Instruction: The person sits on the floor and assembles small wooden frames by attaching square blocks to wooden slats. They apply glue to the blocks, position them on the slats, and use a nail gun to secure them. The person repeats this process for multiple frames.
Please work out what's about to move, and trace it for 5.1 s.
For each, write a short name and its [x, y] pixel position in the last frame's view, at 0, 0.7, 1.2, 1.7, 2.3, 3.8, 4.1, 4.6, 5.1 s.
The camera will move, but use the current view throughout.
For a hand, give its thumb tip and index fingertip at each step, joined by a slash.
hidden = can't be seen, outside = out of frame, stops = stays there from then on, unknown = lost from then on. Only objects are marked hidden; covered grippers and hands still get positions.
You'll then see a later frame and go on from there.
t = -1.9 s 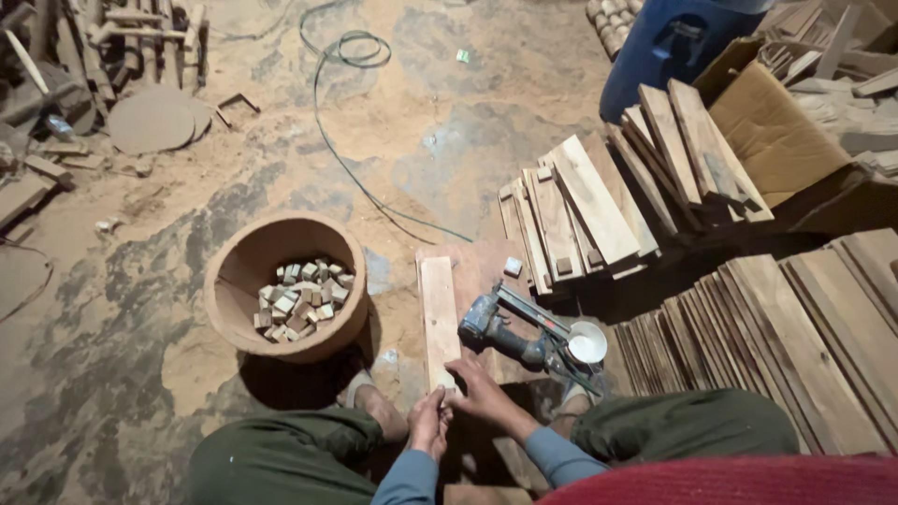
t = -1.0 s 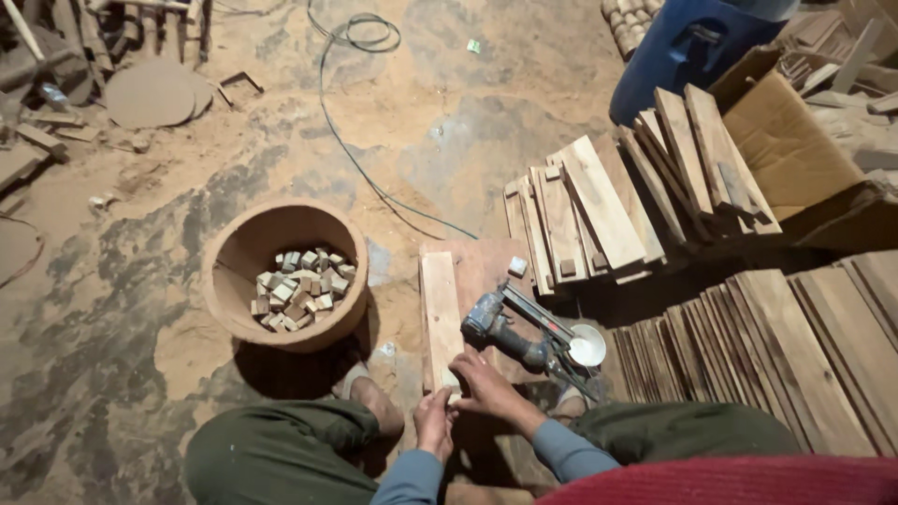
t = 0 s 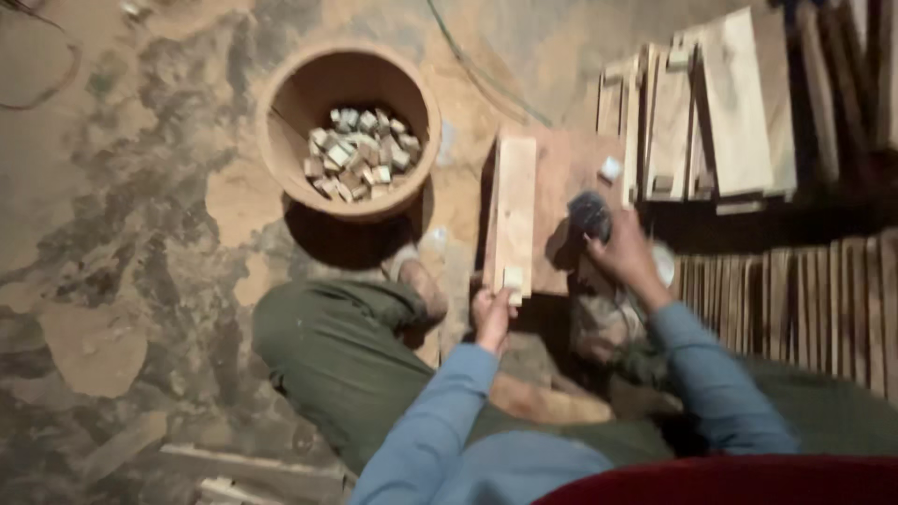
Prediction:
blue pneumatic nail gun: [596, 230] [580, 286] [570, 286] [567, 289] [557, 292] [589, 240] [583, 227] [577, 218] [577, 218]
light wooden slat: [515, 216] [523, 209] [524, 208] [523, 207] [522, 207] [526, 210] [518, 196] [504, 188] [501, 137]
small square wooden block: [514, 278] [514, 278] [514, 278] [514, 278] [514, 278] [516, 269] [510, 251] [504, 250] [507, 202]
small wooden spacer piece: [515, 300] hidden hidden hidden hidden [530, 300] [525, 284] [504, 277] [458, 253]
left hand: [512, 284]/[507, 285] [521, 288]/[516, 292] [521, 284]/[516, 287] [521, 284]/[516, 288] [519, 281]/[515, 285] [527, 284]/[494, 260] [523, 270]/[488, 248] [498, 266]/[472, 260] [465, 251]/[440, 241]
right hand: [586, 241]/[600, 210] [580, 302]/[582, 288] [573, 306]/[575, 289] [573, 313]/[583, 306] [566, 315]/[568, 299] [625, 207]/[618, 227] [619, 194]/[615, 211] [526, 224]/[505, 206] [482, 158]/[498, 106]

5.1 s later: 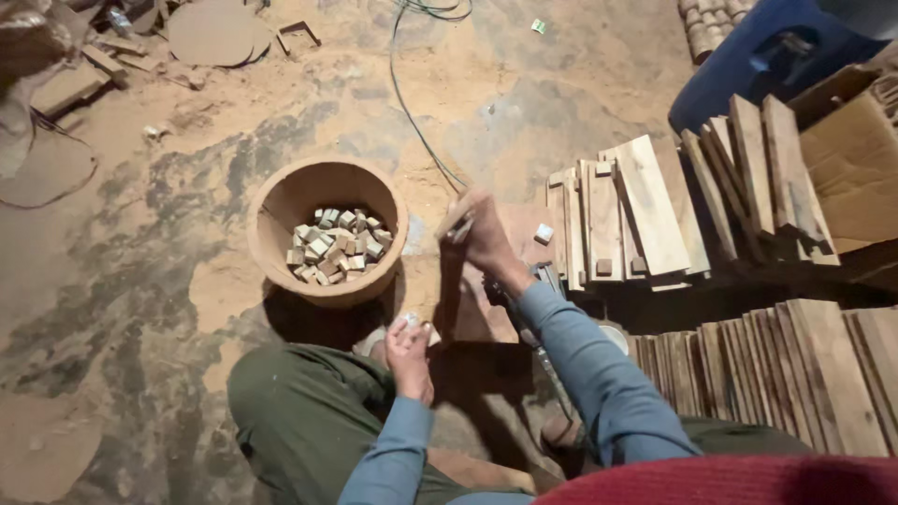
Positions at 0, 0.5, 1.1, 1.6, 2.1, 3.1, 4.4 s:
light wooden slat: [455, 227] [461, 298] [463, 291] [460, 296] [462, 296] [468, 284] [468, 282]
small square wooden block: [465, 285] [463, 241] [459, 241] [459, 239] [461, 229] stops
small square wooden block: [543, 233] [543, 233] [543, 233] [543, 233] [543, 233] [480, 320] [471, 336]
small wooden spacer piece: [424, 332] [467, 379] [469, 374] [475, 374] [474, 377] [478, 365] [482, 366]
left hand: [430, 329]/[408, 322] [471, 358]/[469, 355] [467, 355]/[466, 358] [471, 375]/[466, 364] [473, 379]/[463, 363] [482, 365]/[458, 344] [478, 357]/[457, 349]
right hand: [440, 245]/[451, 204] [440, 266]/[484, 236] [470, 390]/[469, 353] [480, 383]/[480, 360] [559, 278]/[562, 273] [488, 336]/[485, 304] [475, 340]/[472, 335]

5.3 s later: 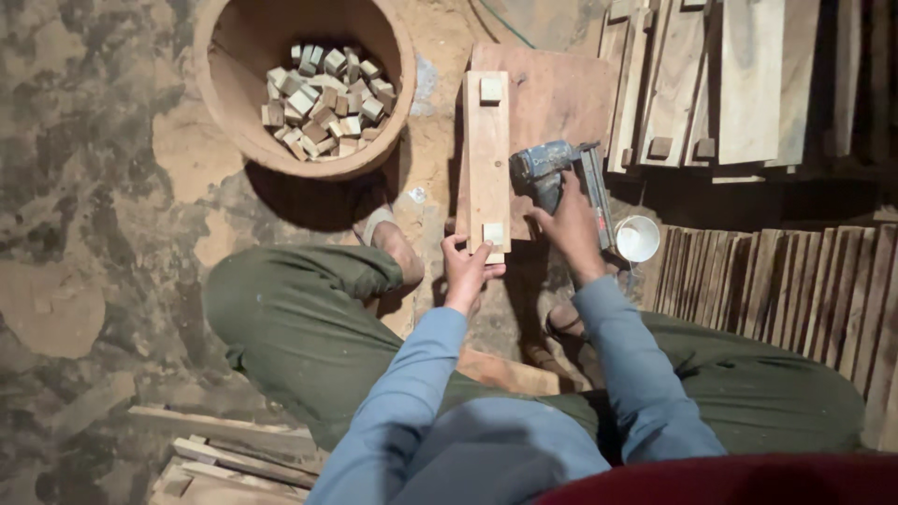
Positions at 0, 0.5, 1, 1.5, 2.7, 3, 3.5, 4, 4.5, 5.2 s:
blue pneumatic nail gun: [558, 182] [585, 223] [548, 238] [533, 243] [559, 155] [564, 165] [569, 175] stops
light wooden slat: [488, 163] [496, 160] [497, 155] [499, 154] [495, 156] [494, 159] [485, 146] outside [657, 469] hidden
small square wooden block: [491, 90] [491, 90] [491, 90] [491, 90] [486, 91] [486, 89] [454, 76] hidden hidden hidden
small square wooden block: [492, 234] [492, 234] [492, 234] [492, 234] [495, 232] [497, 230] [498, 217] outside [654, 474] hidden
small wooden spacer piece: [495, 258] [501, 255] hidden hidden [504, 252] [504, 254] [515, 245] [494, 241] [478, 243] [485, 237]
left hand: [489, 244]/[467, 237] [495, 237]/[475, 232] [502, 232]/[488, 229] [498, 228]/[485, 226] [503, 234]/[487, 230] [502, 236]/[490, 234] [520, 233]/[499, 219] [475, 230]/[477, 227] [454, 226]/[453, 229] [461, 223]/[462, 223]
right hand: [533, 212]/[568, 171] [581, 235]/[575, 227] [557, 264]/[552, 241] [530, 257]/[532, 239] [560, 176]/[583, 126] [539, 188]/[555, 152] [502, 191]/[507, 167] outside [654, 473]/[646, 467] [830, 377]/[893, 387]

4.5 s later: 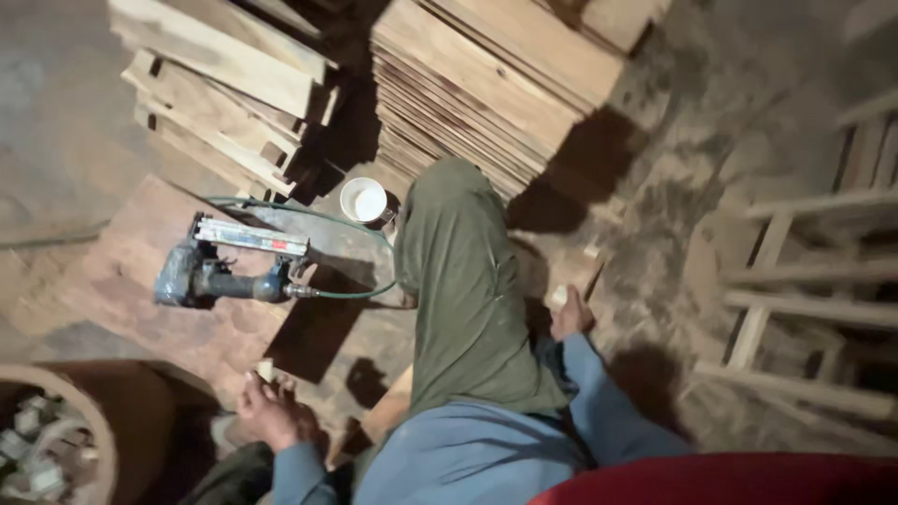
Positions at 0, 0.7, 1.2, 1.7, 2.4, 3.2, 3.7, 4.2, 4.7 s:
small wooden spacer piece: [265, 370] [271, 356] [269, 356] [245, 369] [237, 360] [222, 379] stops
light wooden slat: hidden [476, 65] [446, 21] [162, 296] [175, 324] [180, 331] stops
bunch of small wooden blocks: hidden hidden hidden hidden hidden hidden [52, 447] [73, 364] [262, 345]
left hand: [248, 379]/[254, 378] [256, 364]/[260, 361] [260, 354]/[268, 351] [261, 354]/[258, 358] [258, 343]/[239, 341] [65, 415]/[49, 418] [71, 426]/[49, 430] [58, 359]/[51, 343] [254, 350]/[254, 323]
right hand: [576, 283]/[571, 285] [509, 137]/[527, 100] [511, 85]/[509, 33] [224, 313]/[213, 277] [229, 340]/[210, 300] [382, 397]/[382, 391] [381, 396]/[364, 390] [262, 349]/[250, 336] [290, 340]/[248, 319]

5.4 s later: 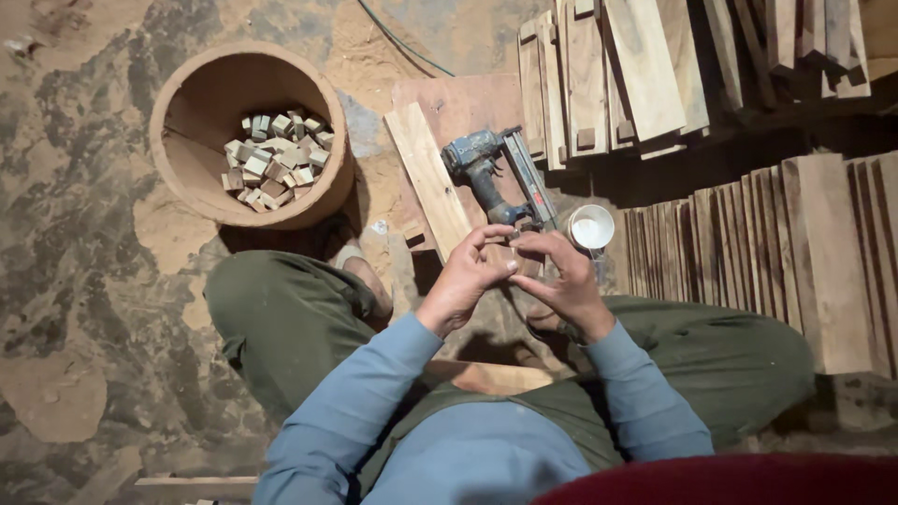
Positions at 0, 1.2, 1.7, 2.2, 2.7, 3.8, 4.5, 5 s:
bunch of small wooden blocks: [505, 260] [498, 254] [484, 249] [472, 235] [469, 232] [456, 225] [459, 228] [459, 235]
flat glue spreader: hidden [603, 231] [592, 231] [588, 233] [597, 232] [480, 256] [506, 247] [505, 227]
left hand: [513, 265]/[511, 231] [491, 269]/[500, 221] [482, 259]/[486, 225] [472, 247]/[472, 210] [457, 241]/[469, 205] [436, 255]/[445, 198] stops
right hand: [513, 278]/[521, 244] [599, 211]/[611, 209] [598, 233]/[597, 228] [590, 236]/[584, 228] [613, 234]/[608, 231] [523, 307]/[504, 274] [535, 303]/[525, 267] [525, 287]/[519, 251]

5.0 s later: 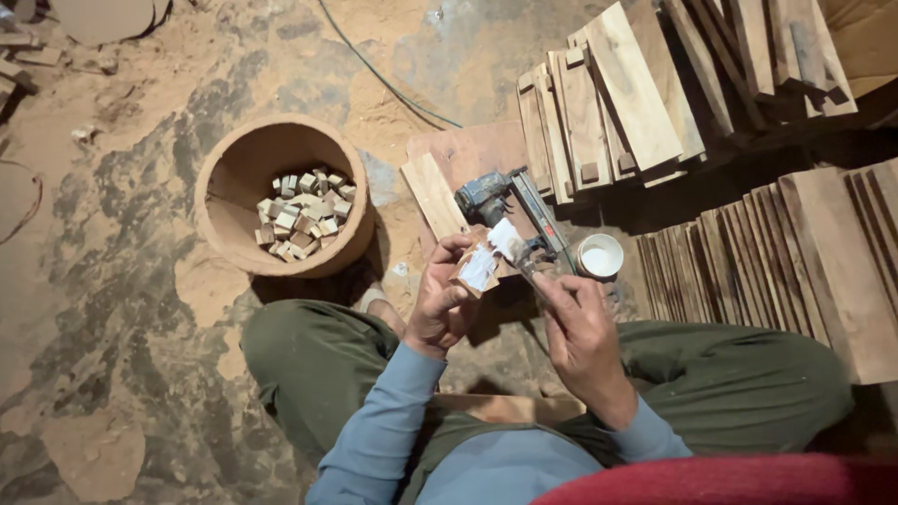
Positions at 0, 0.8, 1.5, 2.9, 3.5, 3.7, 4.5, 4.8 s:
small wooden spacer piece: hidden hidden hidden [440, 269] [440, 269] [438, 276] [479, 298] [485, 300]
light wooden slat: [441, 208] [441, 208] [441, 208] [441, 208] [447, 226] stops
bunch of small wooden blocks: [477, 268] [481, 272] [452, 261] [448, 222] stops
flat glue spreader: [519, 257] [587, 217] hidden hidden hidden hidden hidden hidden
left hand: [459, 291]/[467, 236] [464, 291]/[474, 242] [417, 267]/[461, 230] [424, 266]/[422, 278] [447, 277]/[433, 261] [446, 281]/[433, 270] [479, 302]/[472, 290] [484, 302]/[473, 290]
right hand: [543, 312]/[534, 277] [604, 274]/[602, 247] [580, 213]/[592, 190] [443, 227]/[453, 213] [478, 293]/[493, 268] [480, 288]/[490, 271] [483, 305]/[474, 282] [507, 269]/[512, 262]

